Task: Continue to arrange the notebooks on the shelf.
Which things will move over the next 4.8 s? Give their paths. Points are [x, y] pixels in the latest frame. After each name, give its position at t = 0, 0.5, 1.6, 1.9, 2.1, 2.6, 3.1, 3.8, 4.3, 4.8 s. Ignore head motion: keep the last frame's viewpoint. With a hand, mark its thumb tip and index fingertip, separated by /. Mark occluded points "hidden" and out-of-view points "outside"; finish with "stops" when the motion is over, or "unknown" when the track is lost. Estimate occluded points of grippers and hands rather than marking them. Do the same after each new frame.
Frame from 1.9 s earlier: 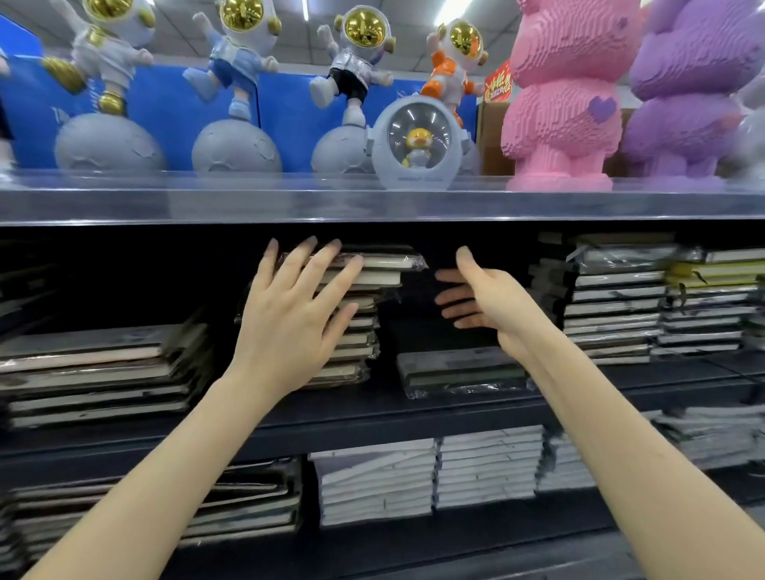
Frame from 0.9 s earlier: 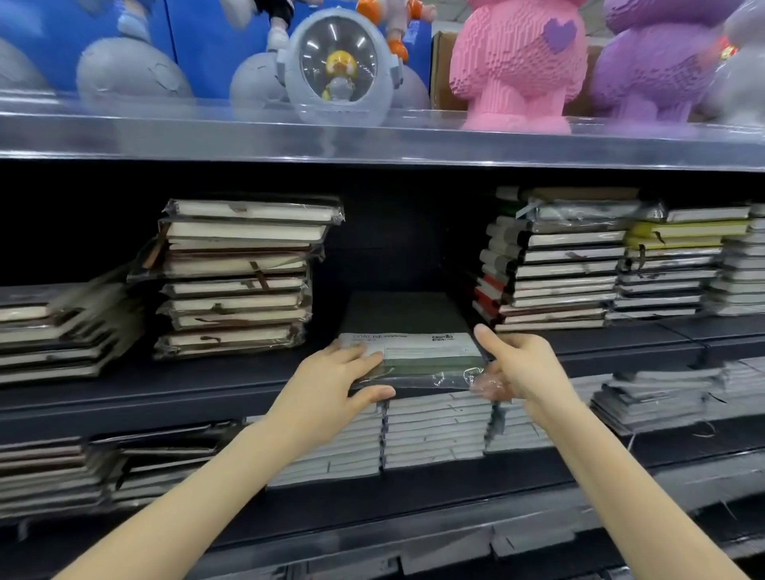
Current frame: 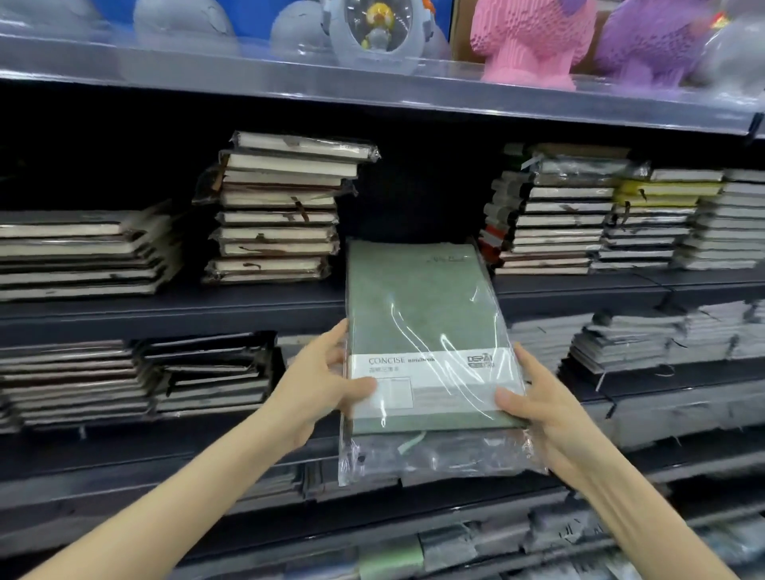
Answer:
small black wrapped notebooks: [302, 148] [302, 148] [302, 148] [302, 148] [308, 157] [334, 171] [452, 206] [431, 262] [392, 244] [395, 256]
large green wrapped notebook: [428, 347] [157, 442] [51, 219] [42, 216] stops
small brown notebook with ribbon: [277, 197] [277, 197] [277, 197] [277, 197] [277, 197] [277, 197] [277, 197] [277, 197] [277, 197] [298, 192]
left hand: [375, 391]/[358, 320] [25, 525]/[37, 389] [22, 232]/[35, 186] [173, 162]/[175, 121] [226, 139]/[225, 113] [272, 121]/[249, 112] [421, 168]/[379, 139] [416, 261]/[407, 237] [374, 242]/[364, 235] [279, 198]/[269, 190]
right hand: [482, 396]/[483, 344] [221, 455]/[239, 394] [307, 208]/[296, 225] [395, 158]/[408, 177] [373, 124]/[369, 156] [369, 163]/[353, 158] [483, 209]/[464, 203] [455, 238]/[469, 231] [400, 251]/[403, 231] [322, 167]/[324, 198]

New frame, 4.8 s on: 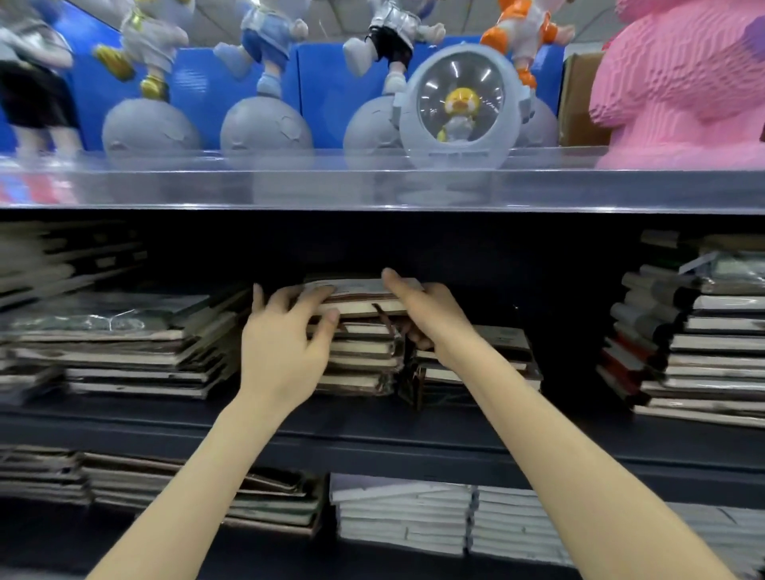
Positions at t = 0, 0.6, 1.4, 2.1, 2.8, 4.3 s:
small brown notebook with ribbon: [356, 297] [475, 328] [482, 343] stops
small black notebook with grey band: [359, 328] [359, 328] [363, 311] [469, 316] stops
bunch of large wrapped notebooks: [54, 251] [54, 251] [54, 251] [54, 251] [54, 251] [71, 274]
left hand: [331, 308]/[327, 292] [349, 315]/[345, 311] [343, 335]/[345, 311] [345, 336]/[342, 325] [37, 327]/[35, 303] outside
right hand: [388, 266]/[391, 297] [509, 311]/[508, 322] [395, 287]/[410, 336] [512, 308]/[516, 327] [130, 309]/[167, 284] outside

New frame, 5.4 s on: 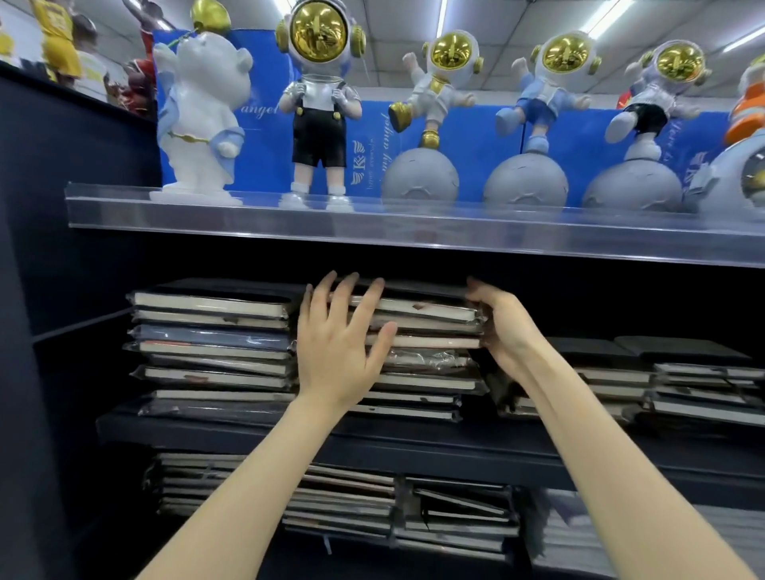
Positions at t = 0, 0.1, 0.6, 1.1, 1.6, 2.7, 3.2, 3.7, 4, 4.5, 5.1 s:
small black wrapped notebooks: [705, 403] [705, 403] [705, 403] [705, 403] [696, 406] outside outside outside outside [751, 419] [734, 418]
small brown notebook with ribbon: [698, 379] [698, 379] [698, 379] [698, 379] [683, 382] outside [759, 402] [757, 401] [755, 400] [737, 395] [721, 387]
small black notebook with grey band: [687, 354] [687, 354] [687, 354] [687, 354] [677, 357] outside [748, 365] [754, 367] [752, 366] [733, 361] [715, 355]
bunch of large wrapped notebooks: [406, 313] [403, 312] [376, 305] stops
left hand: [389, 314]/[376, 281] [383, 311]/[372, 282] [422, 414]/[404, 382] [682, 399]/[662, 379] [702, 422]/[637, 369] outside/[712, 337] [739, 372]/[681, 344] [755, 436]/[686, 358] [735, 428]/[735, 389] [726, 428]/[689, 390] [706, 426]/[685, 401]
right hand: [461, 295]/[459, 278] [461, 291]/[457, 275] [546, 369]/[539, 348] outside [746, 421]/[731, 363] outside outside outside outside outside/[761, 385] [760, 423]/[739, 384]

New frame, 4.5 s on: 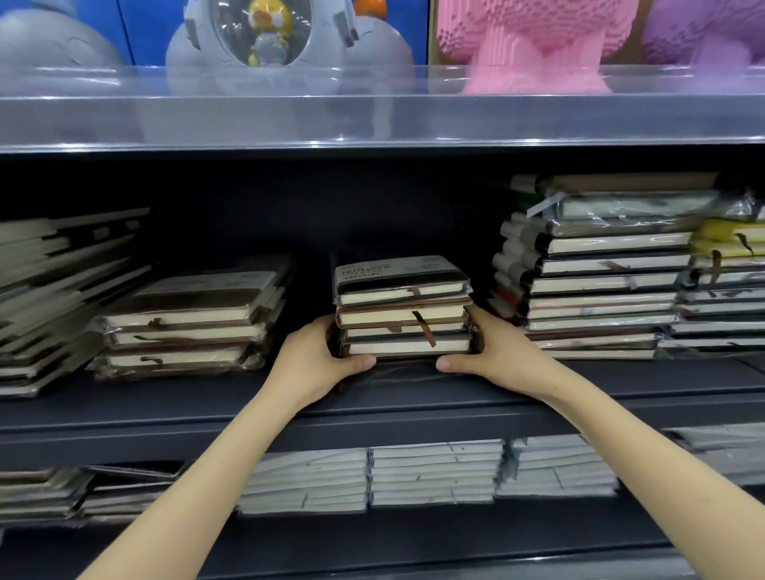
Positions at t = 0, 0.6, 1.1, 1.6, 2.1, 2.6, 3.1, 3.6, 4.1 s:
small black wrapped notebooks: [404, 341] [394, 341] [394, 344] [395, 342] [396, 340] [406, 342] [421, 341] stops
small brown notebook with ribbon: [402, 316] [393, 308] [392, 309] [396, 311] [397, 308] [407, 311] [422, 309] stops
small black notebook with grey band: [399, 279] [389, 273] [389, 274] [394, 276] [396, 273] [406, 274] [420, 274] stops
left hand: [374, 354]/[358, 316] [362, 355]/[354, 329] [295, 247]/[333, 269] [343, 250]/[369, 278] [356, 265]/[348, 246] [365, 266]/[366, 248] [379, 261]/[377, 247] [340, 268]/[378, 272] [356, 288]/[379, 289]
right hand: [432, 358]/[435, 301] [421, 343]/[427, 302] [449, 272]/[442, 267] [447, 266]/[427, 259] [454, 260]/[444, 249] [461, 263]/[450, 249] [471, 267]/[462, 252] [459, 277]/[466, 246] [446, 327]/[469, 255]

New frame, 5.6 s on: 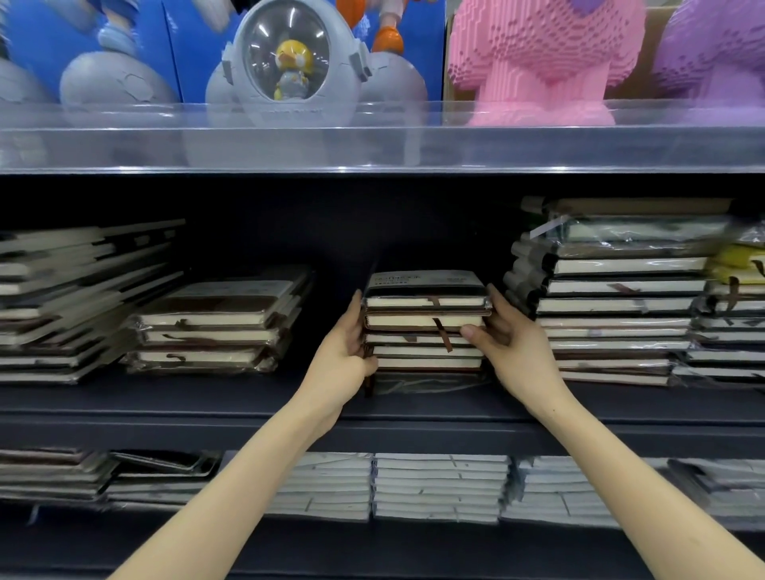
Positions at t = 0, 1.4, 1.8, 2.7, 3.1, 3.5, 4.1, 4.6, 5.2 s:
small black notebook with grey band: [424, 289] [473, 288] stops
stack of small brown notebooks: [215, 323] [220, 324] [217, 323] [258, 323] [263, 322] [270, 325] [270, 327] [268, 325] [259, 327]
left hand: [371, 365]/[356, 291] [159, 286]/[168, 278] [171, 290]/[180, 285] [234, 349]/[209, 284] [229, 352]/[218, 297] [232, 368]/[220, 314] [231, 363]/[220, 314] [224, 357]/[213, 316] [193, 324]/[194, 299]
right hand: [462, 328]/[483, 281] [242, 287]/[283, 268] [219, 298]/[263, 272] [279, 294]/[314, 275] [287, 294]/[329, 292] [284, 370]/[304, 331] [280, 358]/[315, 332] [297, 336]/[329, 307] [311, 314]/[335, 297]

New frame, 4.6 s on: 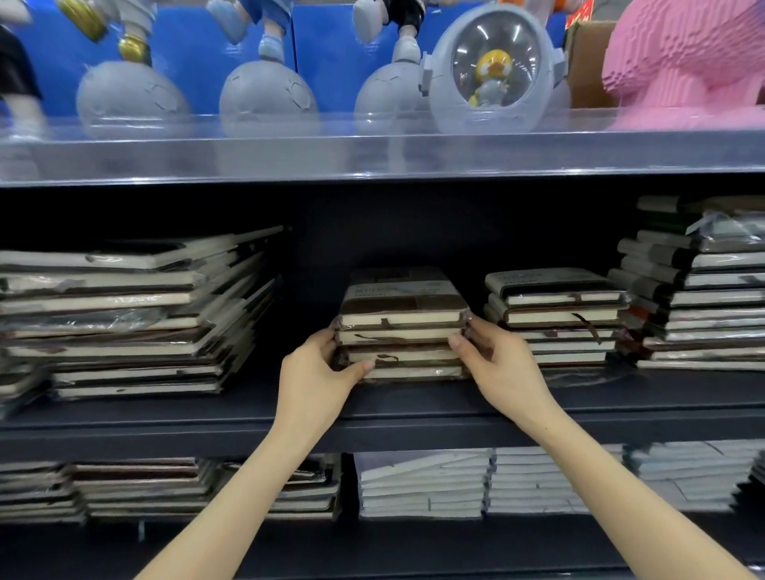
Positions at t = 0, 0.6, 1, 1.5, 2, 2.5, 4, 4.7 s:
stack of small brown notebooks: [403, 328] [407, 330] [406, 328] [405, 329] [423, 327] stops
left hand: [372, 361]/[349, 321] [365, 328]/[336, 305] [359, 309]/[347, 286] [344, 297]/[356, 282] [364, 293]/[379, 283] [329, 328]/[321, 304] [56, 363]/outside [98, 372]/[68, 338]
right hand: [447, 337]/[461, 308] [471, 315]/[474, 298] [459, 308]/[460, 290] [464, 305]/[463, 282] [472, 308]/[480, 281] [427, 329]/[425, 303] [150, 345]/[217, 296] [168, 327]/[218, 288]

